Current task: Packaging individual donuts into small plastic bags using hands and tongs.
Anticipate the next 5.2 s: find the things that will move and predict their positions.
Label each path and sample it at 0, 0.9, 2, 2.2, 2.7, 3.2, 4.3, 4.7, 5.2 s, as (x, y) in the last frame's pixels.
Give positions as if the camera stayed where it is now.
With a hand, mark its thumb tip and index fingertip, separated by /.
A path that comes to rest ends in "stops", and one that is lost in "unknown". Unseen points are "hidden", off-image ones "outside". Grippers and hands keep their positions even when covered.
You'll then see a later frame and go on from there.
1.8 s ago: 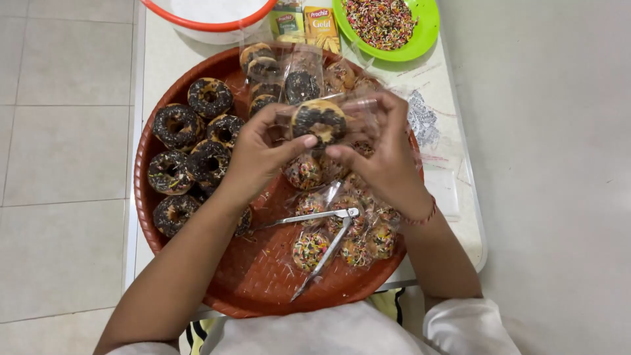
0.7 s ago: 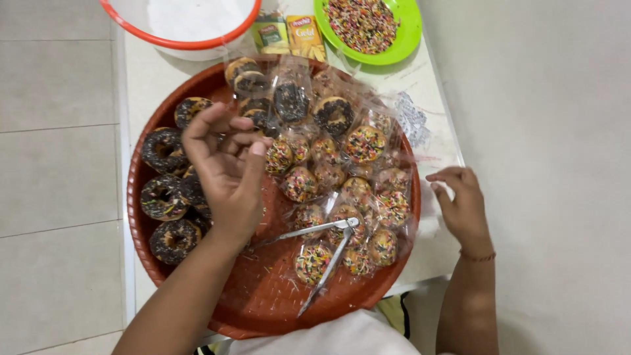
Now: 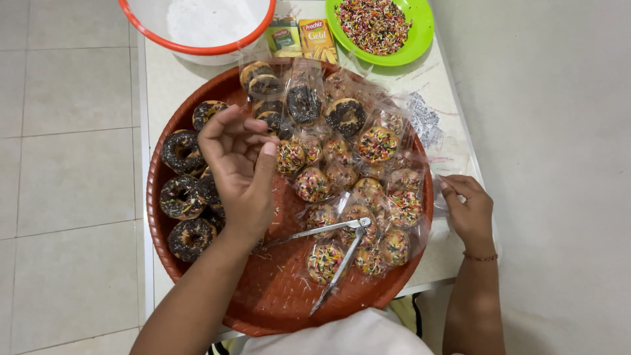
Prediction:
small clear plastic bag: (441, 192) (321, 151) (279, 120) (258, 119) (266, 116) (296, 138) (310, 168) (310, 166) (316, 172)
left hand: (269, 144)/(234, 114) (336, 196)/(343, 150) (290, 142)/(301, 138) (271, 136)/(284, 129) (269, 136)/(288, 130) (298, 150)/(303, 139) (314, 180)/(321, 140) (315, 176)/(316, 146) (326, 181)/(334, 135)
right hand: (444, 186)/(439, 178) (348, 179)/(339, 167) (454, 166)/(452, 153) (439, 169)/(442, 157) (430, 168)/(447, 140) (410, 141)/(409, 133) (316, 207)/(305, 184) (307, 212)/(307, 197) (328, 193)/(316, 174)

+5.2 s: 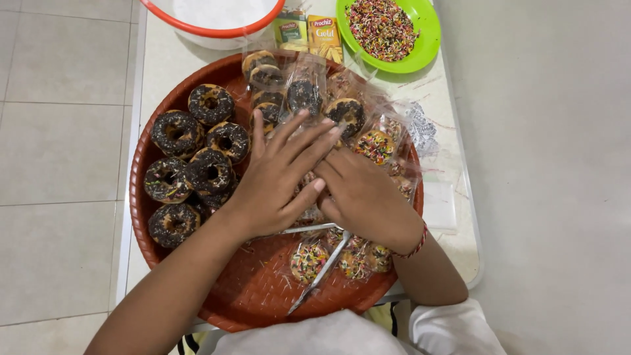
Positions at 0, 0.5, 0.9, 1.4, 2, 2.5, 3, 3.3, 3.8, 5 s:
metal tongs: (326, 247) (326, 247) (326, 247) (326, 247) (302, 252) (303, 246) (267, 184) (260, 181) (272, 148) (336, 157)
small clear plastic bag: (314, 168) (316, 161) (304, 147) (300, 138) (229, 109) (146, 111) (142, 98) (163, 104) (163, 106) (245, 118)
chocolate sprinkle donut: (210, 171) (210, 171) (210, 171) (210, 171) (210, 171) (210, 171) (210, 171) (206, 174) (216, 141) (289, 131)
left hand: (323, 178)/(337, 132) (319, 172)/(341, 144) (341, 192)/(349, 157) (264, 150)/(273, 99) (181, 107)/(186, 88) (77, 124)/(70, 91) (74, 109)/(94, 79) (98, 106)/(113, 80) (98, 109)/(112, 82) (200, 114)/(222, 84)
right hand: (324, 191)/(313, 170) (319, 187)/(320, 176) (308, 178)/(294, 139) (302, 202)/(295, 140) (329, 273)/(294, 225) (327, 269)/(294, 218) (279, 214)/(273, 160) (270, 206)/(265, 159) (279, 180)/(279, 122) (340, 188)/(365, 138)

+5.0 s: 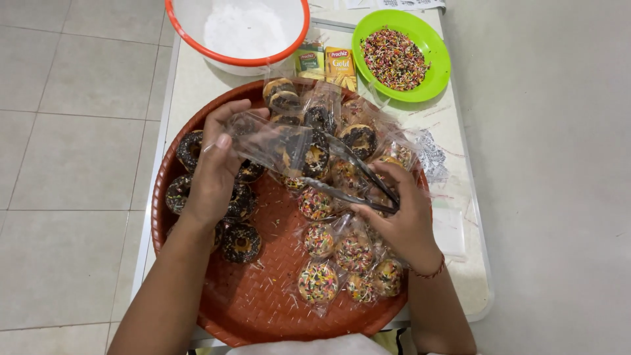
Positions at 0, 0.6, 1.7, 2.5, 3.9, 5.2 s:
small clear plastic bag: (268, 141) (269, 144) (274, 140) (287, 148) (285, 163) (349, 79)
chocolate sprinkle donut: (308, 154) (299, 162) (290, 148) (292, 149) (280, 164) (351, 81)
left hand: (230, 136)/(249, 110) (262, 149)/(215, 91) (274, 157)/(248, 109) (262, 141)/(238, 108) (274, 162)/(272, 138) (325, 87)/(336, 73)
right hand: (352, 208)/(377, 162) (346, 214)/(370, 167) (349, 203)/(369, 169) (352, 202)/(372, 167) (352, 205)/(366, 174) (350, 214)/(369, 174)

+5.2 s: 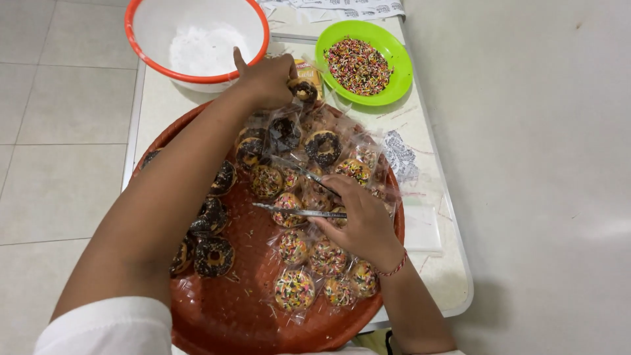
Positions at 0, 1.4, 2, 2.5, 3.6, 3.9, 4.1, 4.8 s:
metal tongs: (308, 194) (284, 250) stops
small clear plastic bag: (301, 91) (268, 85) (278, 77) (304, 74) (300, 101) stops
chocolate sprinkle donut: (303, 92) (268, 88) (278, 82) (305, 77) (298, 103) stops
left hand: (281, 100)/(291, 86) (172, 131)/(165, 109) (157, 138)/(158, 126) (159, 141)/(156, 128) (156, 140)/(151, 125) (159, 145)/(152, 129) (149, 142)/(138, 129) (193, 144)/(202, 136)
right hand: (311, 222)/(324, 180) (285, 274)/(280, 222) (276, 67)/(294, 79) (314, 60)/(313, 58) (308, 96)/(315, 67) (381, 120)/(386, 98) (423, 186)/(417, 181) (434, 212)/(433, 212)

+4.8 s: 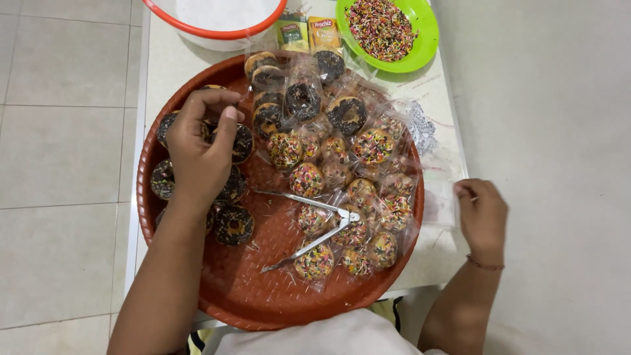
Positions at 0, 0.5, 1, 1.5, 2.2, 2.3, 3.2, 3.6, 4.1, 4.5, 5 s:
small clear plastic bag: (442, 202) (314, 141) (310, 159) (306, 166) (313, 176) (314, 174) (315, 169) (322, 176) (323, 179) (325, 188) (320, 159)
left hand: (229, 108)/(239, 99) (289, 180)/(307, 151) (297, 165)/(303, 160) (298, 174)/(295, 170) (311, 189)/(322, 142) (310, 180)/(323, 157) (288, 178)/(309, 144) (290, 182)/(314, 149) (298, 170)/(321, 152) (319, 171)/(332, 166) (292, 161)/(254, 91)
right hand: (460, 187)/(458, 187) (312, 183)/(314, 176) (314, 185)/(316, 168) (315, 184)/(310, 174) (319, 181)/(319, 174) (318, 182)/(318, 177) (308, 198)/(298, 171) (303, 204)/(286, 171) (300, 205)/(301, 189) (311, 215)/(312, 196) (303, 204)/(324, 140)

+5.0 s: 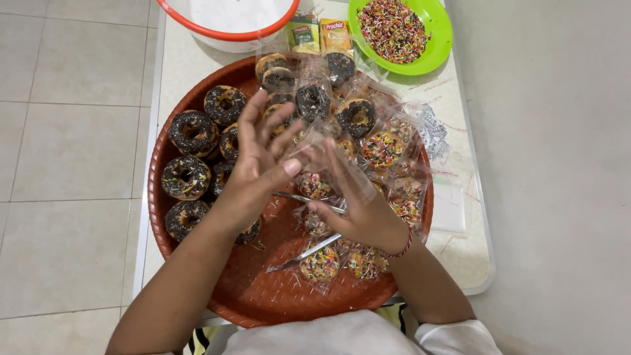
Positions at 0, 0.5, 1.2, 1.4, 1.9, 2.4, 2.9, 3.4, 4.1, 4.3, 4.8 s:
metal tongs: (324, 224) (324, 224) (314, 218) (317, 175) (294, 151) (350, 159) (353, 164) (348, 159) (347, 158) (348, 163) (348, 164)
small clear plastic bag: (325, 160) (253, 124) (202, 123) (201, 122) (202, 123) (228, 120) (252, 131) (254, 131) (265, 127) (265, 130) (261, 124)
chocolate sprinkle donut: (231, 142) (231, 142) (231, 142) (231, 142) (235, 144) (286, 135) (291, 138) (297, 132) (292, 136) (286, 143) (278, 132)
left hand: (297, 161)/(262, 91) (232, 115)/(225, 96) (171, 129)/(150, 104) (169, 127)/(148, 101) (176, 127)/(152, 101) (198, 111)/(198, 92) (230, 129)/(224, 94) (239, 144)/(229, 93) (274, 146)/(226, 86) stops
right hand: (308, 204)/(330, 141) (340, 198)/(325, 178) (336, 234)/(326, 195) (341, 192)/(346, 159) (314, 167)/(314, 134) (368, 179)/(377, 144) (367, 181)/(376, 151) (368, 179)/(379, 149) (365, 183)/(380, 152) (362, 185)/(376, 154) (363, 187)/(377, 157)

